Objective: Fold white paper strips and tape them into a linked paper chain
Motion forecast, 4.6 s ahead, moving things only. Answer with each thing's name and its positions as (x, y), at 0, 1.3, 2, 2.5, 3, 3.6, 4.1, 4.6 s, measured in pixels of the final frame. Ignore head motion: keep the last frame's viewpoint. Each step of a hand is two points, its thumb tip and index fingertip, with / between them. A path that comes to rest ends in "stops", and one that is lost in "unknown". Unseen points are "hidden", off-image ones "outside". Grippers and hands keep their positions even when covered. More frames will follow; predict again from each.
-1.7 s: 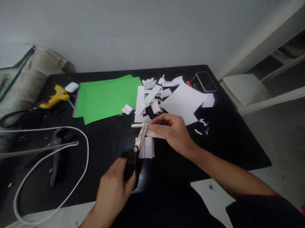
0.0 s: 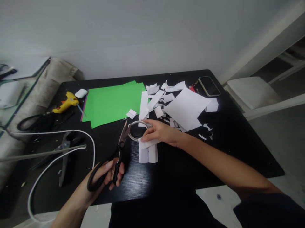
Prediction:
black-handled scissors: (121, 146) (115, 151) (113, 128) stops
thin tape roll: (138, 130) (135, 121) (140, 129) stops
folded white paper strip: (148, 142) (144, 148) (150, 140) (148, 136) (145, 135) (144, 134) (145, 135) (147, 138)
left hand: (114, 160)/(124, 172) (107, 168)/(122, 181) (111, 138)/(103, 135) (144, 134)/(142, 137) (143, 132)/(144, 136) (144, 139)/(145, 138) (141, 142)/(140, 132) (147, 137)/(144, 139)
right hand: (140, 142)/(138, 123) (135, 149)/(140, 134) (145, 145)/(143, 133) (149, 135)/(150, 132) (149, 134)/(149, 133) (151, 134)/(150, 127) (150, 135)/(151, 128) (148, 141)/(148, 130)

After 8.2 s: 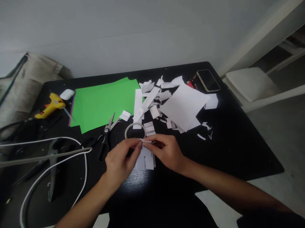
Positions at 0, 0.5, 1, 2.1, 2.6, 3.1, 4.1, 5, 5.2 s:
folded white paper strip: (147, 148) (146, 149) (146, 149) (145, 148) (144, 148) (146, 147) (143, 149) (147, 141) (149, 134)
tape backing strip: hidden hidden hidden hidden hidden hidden hidden (137, 140) (118, 136)
left hand: (139, 145)/(141, 142) (139, 144)/(140, 142) (139, 144)/(141, 142) (139, 143)/(141, 141) (139, 142)/(140, 141) (139, 145)/(139, 144) (138, 143)/(139, 146) (133, 142)/(134, 145) (115, 137)/(114, 139)
right hand: (142, 144)/(142, 142) (143, 144)/(142, 143) (144, 144)/(141, 143) (145, 144)/(140, 143) (143, 143)/(141, 141) (146, 141)/(142, 139) (145, 147)/(136, 145) (147, 133)/(148, 132) (153, 126)/(153, 125)

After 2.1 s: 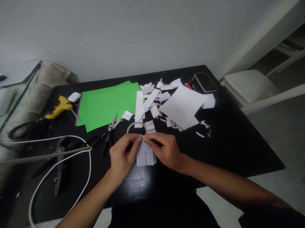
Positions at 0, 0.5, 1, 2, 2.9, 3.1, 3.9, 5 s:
folded white paper strip: (146, 144) (145, 144) (146, 143) (144, 145) (148, 137) (150, 131) (147, 149) (146, 148)
tape backing strip: hidden hidden hidden hidden (138, 137) (121, 133) hidden hidden
left hand: (140, 139)/(142, 138) (140, 139)/(141, 138) (140, 141)/(140, 140) (139, 139)/(140, 142) (135, 138)/(135, 141) (118, 133)/(117, 135) (122, 131)/(128, 132) (140, 142)/(140, 144)
right hand: (145, 140)/(141, 139) (144, 139)/(142, 138) (146, 137)/(143, 135) (145, 142)/(137, 140) (148, 129)/(148, 129) (153, 123)/(153, 123) (143, 141)/(146, 139) (144, 141)/(144, 142)

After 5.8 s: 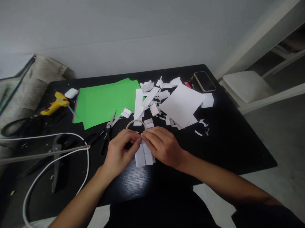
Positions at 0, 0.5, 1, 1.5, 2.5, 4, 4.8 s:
folded white paper strip: (144, 143) (145, 144) (145, 143) (145, 144) (138, 131) (140, 148) (137, 155)
tape backing strip: hidden hidden hidden hidden (155, 120) hidden (167, 137)
left hand: (139, 139)/(141, 141) (140, 140)/(141, 142) (140, 138)/(140, 140) (141, 139)/(140, 143) (129, 131)/(128, 134) (139, 148)/(131, 145) (135, 154)/(133, 152)
right hand: (145, 137)/(142, 137) (146, 137)/(142, 138) (146, 136)/(142, 138) (144, 137)/(143, 139) (163, 120)/(160, 122) (145, 143)/(141, 134) (150, 164)/(141, 163)

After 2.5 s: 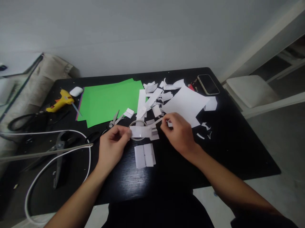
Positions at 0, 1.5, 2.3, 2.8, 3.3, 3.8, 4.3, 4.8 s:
folded white paper strip: (141, 132) (142, 148) (138, 155) stops
tape backing strip: (158, 121) hidden (169, 139) stops
left hand: (131, 131)/(130, 134) (141, 148)/(133, 145) (136, 154)/(135, 152) stops
right hand: (165, 121)/(162, 124) (147, 144)/(144, 135) (151, 164)/(142, 163) (151, 164)/(142, 163) (151, 163)/(144, 163) (151, 163)/(144, 162) (151, 162)/(145, 162) (151, 162)/(146, 164)

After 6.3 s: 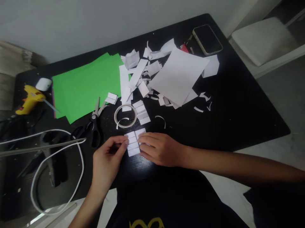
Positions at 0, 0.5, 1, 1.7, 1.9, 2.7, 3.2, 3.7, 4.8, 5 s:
left hand: (128, 141)/(126, 138) (129, 141)/(126, 138) (129, 141)/(126, 138) (128, 141)/(126, 138) (129, 141)/(127, 138) (128, 140)/(130, 138) (129, 149)/(134, 138) (133, 149)/(132, 138) (124, 137)/(127, 129) (125, 135)/(128, 129)
right hand: (141, 151)/(142, 150) (141, 151)/(141, 150) (141, 151)/(141, 150) (140, 154)/(136, 148) (140, 151)/(137, 148) (143, 153)/(136, 149) (140, 150)/(131, 143) (138, 156)/(132, 142) (127, 137)/(129, 127) (129, 134)/(131, 127)

